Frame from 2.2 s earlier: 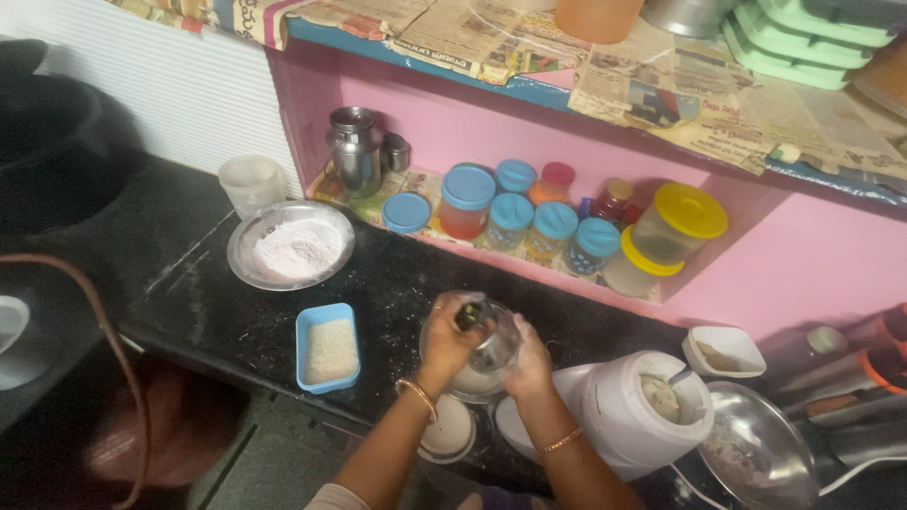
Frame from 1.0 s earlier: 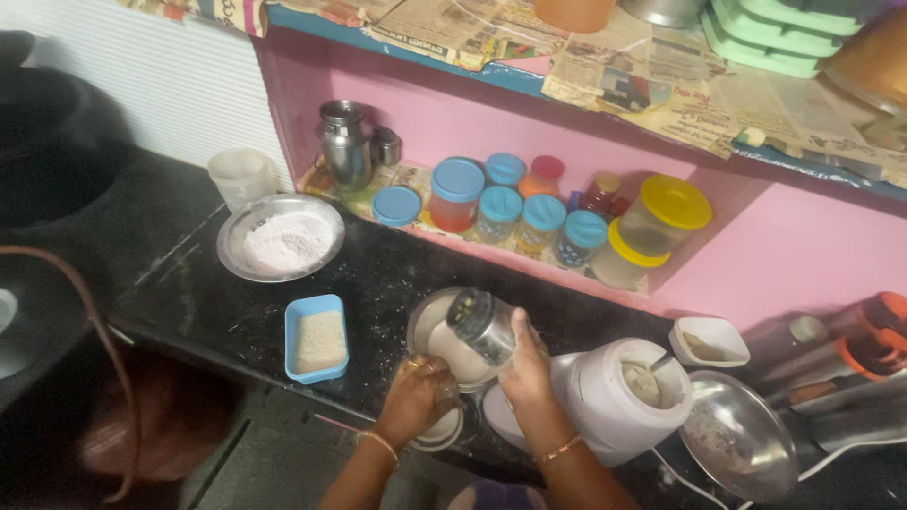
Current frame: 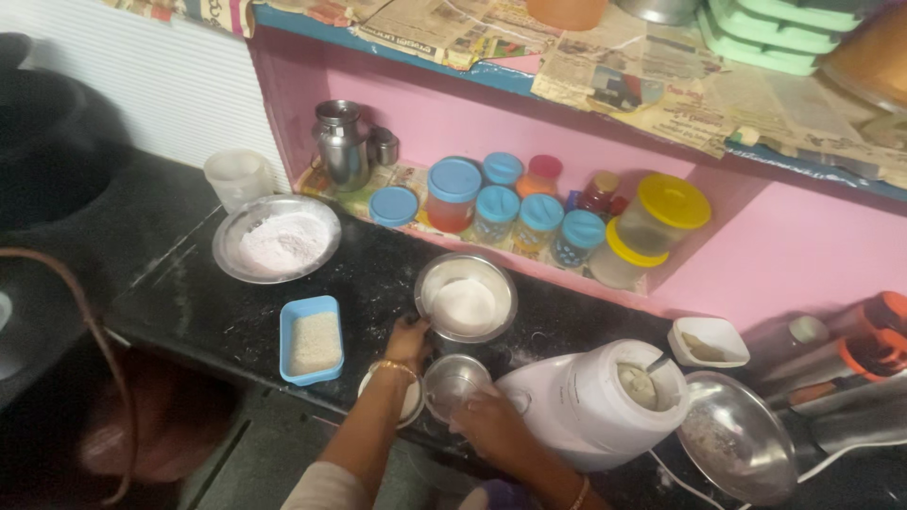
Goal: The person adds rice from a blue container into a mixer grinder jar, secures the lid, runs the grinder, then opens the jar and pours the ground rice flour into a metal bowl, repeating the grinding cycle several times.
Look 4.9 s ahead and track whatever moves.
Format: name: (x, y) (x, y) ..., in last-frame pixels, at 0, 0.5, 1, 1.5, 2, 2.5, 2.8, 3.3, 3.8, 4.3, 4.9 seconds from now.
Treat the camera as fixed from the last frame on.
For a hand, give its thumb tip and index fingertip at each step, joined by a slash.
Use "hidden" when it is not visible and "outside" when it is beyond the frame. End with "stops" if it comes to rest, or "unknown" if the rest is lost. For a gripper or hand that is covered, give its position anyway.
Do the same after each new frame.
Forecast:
small steel grinder jar: (456, 387) (458, 423) (458, 423) (458, 423) (458, 423) (458, 423) (458, 423) (458, 423) (458, 423) (470, 407) (463, 408)
round white jar lid: (391, 395) (391, 395) (391, 395) (391, 395) (391, 395) (391, 395) (391, 395) (408, 424) (473, 457) (516, 436) (545, 454)
steel bowl of ground rice: (466, 297) (440, 279) (425, 344) (426, 357) (420, 351) (400, 330) (427, 314) (442, 311) stops
left hand: (429, 317)/(419, 311) (419, 317)/(404, 288) (416, 396)/(371, 359) (421, 404)/(373, 364) (418, 401)/(373, 362) (395, 368)/(350, 337) (411, 336)/(393, 311) (382, 367)/(377, 360) (402, 378)/(405, 361) (441, 434)/(455, 416) (440, 426)/(436, 401)
right hand: (453, 428)/(456, 421) (478, 364)/(478, 346) (423, 385)/(445, 332) (443, 385)/(447, 359) (435, 385)/(444, 338) (461, 384)/(467, 361) (467, 391)/(461, 364) (475, 387)/(458, 373) (496, 357)/(493, 340) (468, 387)/(459, 364) (462, 388)/(462, 365)

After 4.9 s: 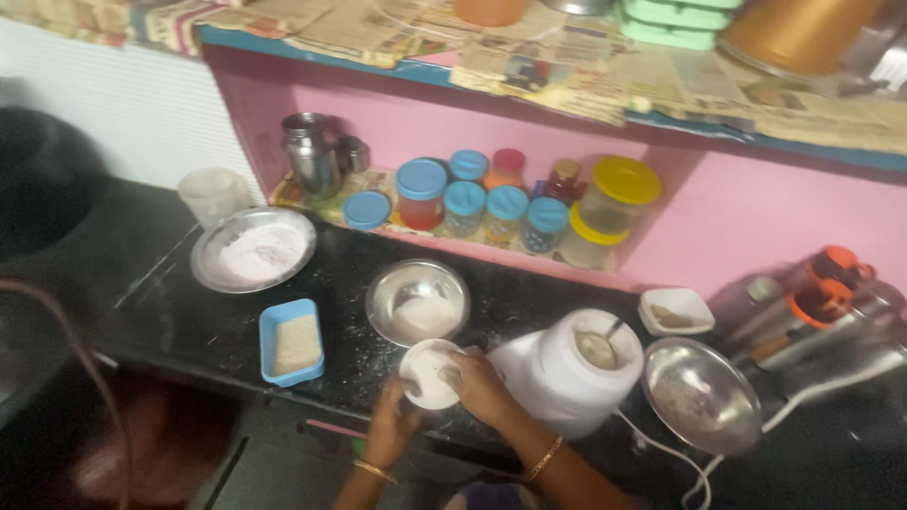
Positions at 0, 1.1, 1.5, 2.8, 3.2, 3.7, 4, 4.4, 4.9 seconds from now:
small steel grinder jar: (432, 385) (663, 341) (660, 354) (625, 353) stops
round white jar lid: (432, 373) (704, 303) (720, 325) (686, 303) (693, 305) (696, 314) (699, 316) (703, 316) (706, 315)
left hand: (427, 413)/(419, 389) (624, 338)/(601, 289) (632, 366)/(599, 315) (483, 379)/(496, 375) (492, 370)/(504, 364) (607, 316)/(610, 284) (603, 319)/(610, 293) (598, 322)/(613, 293) (596, 321)/(613, 294)
right hand: (442, 373)/(441, 352) (665, 305)/(659, 289) (662, 304)/(633, 292) (601, 319)/(613, 277) stops

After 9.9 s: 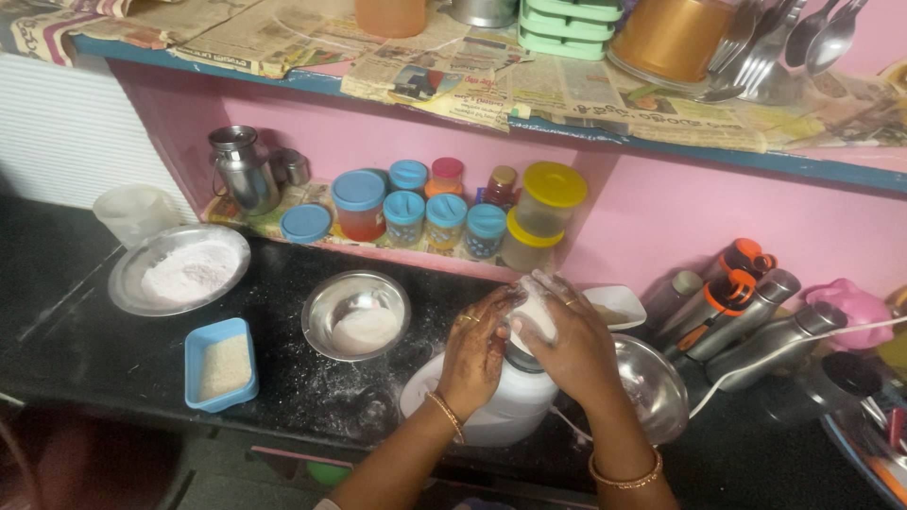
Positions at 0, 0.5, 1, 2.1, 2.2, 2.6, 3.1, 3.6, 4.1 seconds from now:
round white jar lid: (531, 317) (529, 314) (526, 314) (527, 317) (527, 317) (526, 318) (542, 310) (484, 264) (356, 404)
left hand: (503, 328)/(519, 295) (474, 345)/(477, 308) (425, 395)/(430, 385) (509, 336)/(515, 292) (510, 339)/(514, 291) (513, 341)/(514, 293) (510, 330)/(518, 292) (447, 300)/(444, 295) (325, 406)/(326, 410)
right hand: (514, 323)/(530, 282) (514, 321)/(530, 284) (512, 319)/(529, 281) (528, 311)/(532, 280) (528, 311)/(531, 280) (529, 311)/(535, 281) (578, 285)/(553, 268) (605, 282)/(586, 265) (539, 305)/(530, 291)

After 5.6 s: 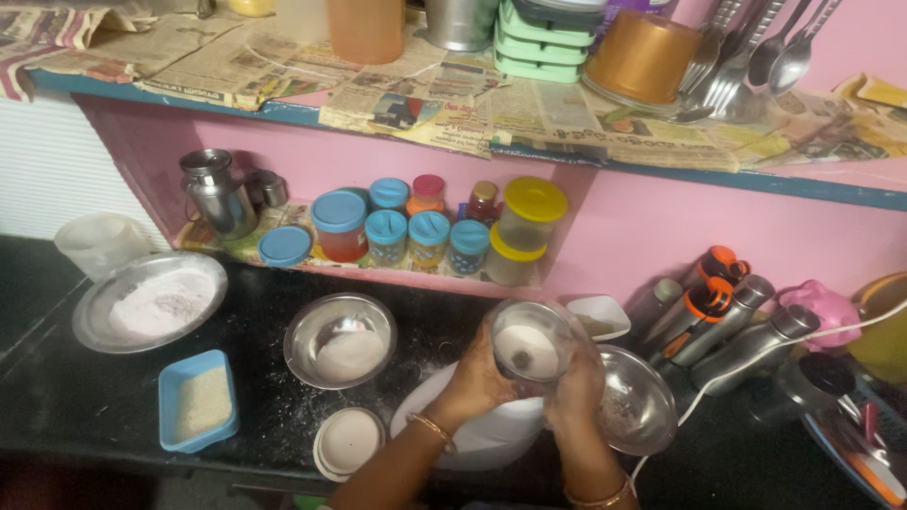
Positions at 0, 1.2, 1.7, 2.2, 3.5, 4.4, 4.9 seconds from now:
small steel grinder jar: (531, 344) (419, 374) (382, 394) (366, 404) (360, 313) (363, 354) (361, 377)
steel bowl of ground rice: (340, 340) (340, 340) (340, 340) (340, 340) (340, 340) (275, 319) (316, 321)
left hand: (546, 393)/(510, 303) (443, 390)/(396, 333) (418, 414)/(380, 366) (400, 423)/(341, 375) (309, 346)/(265, 313) (265, 359)/(232, 343) (292, 366)/(269, 330)
right hand: (563, 336)/(556, 307) (457, 361)/(441, 341) (405, 413)/(379, 404) (374, 382)/(366, 369) (394, 294)/(380, 298) (340, 383)/(348, 374) (350, 339)/(334, 330)

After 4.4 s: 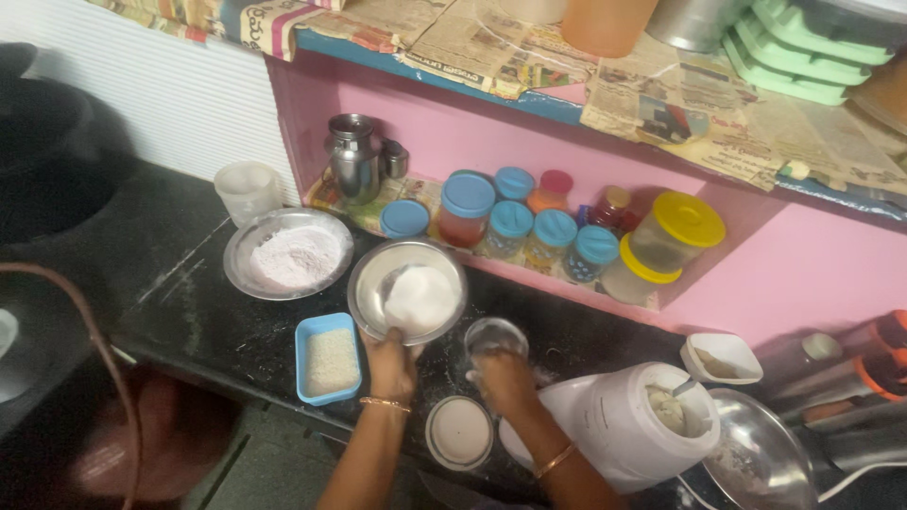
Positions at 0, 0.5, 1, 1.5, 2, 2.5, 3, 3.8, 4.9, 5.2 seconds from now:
small steel grinder jar: (496, 348) (490, 371) (490, 371) (490, 371) (490, 371) (490, 371) (490, 371) (490, 371) (583, 373) (715, 404)
round white jar lid: (459, 432) (459, 432) (459, 432) (459, 432) (459, 432) (459, 432) (459, 432) (502, 352) (600, 344) (735, 363)
steel bowl of ground rice: (408, 292) (458, 307) (461, 314) (450, 305) (462, 305) (423, 306) stops
left hand: (400, 331)/(369, 307) (439, 348)/(417, 306) (453, 357)/(413, 307) (446, 357)/(400, 310) (452, 356)/(409, 304) (423, 343)/(379, 320) (415, 346)/(398, 343) (480, 372)/(489, 363) (590, 396)/(572, 327) (745, 418)/(724, 344)
right hand: (469, 372)/(476, 364) (485, 330)/(470, 318) (471, 347)/(479, 313) (480, 342)/(477, 322) (471, 340)/(470, 314) (501, 346)/(502, 332) (504, 348)/(505, 338) (550, 356)/(551, 342) (635, 351)/(626, 329) (769, 374)/(755, 349)

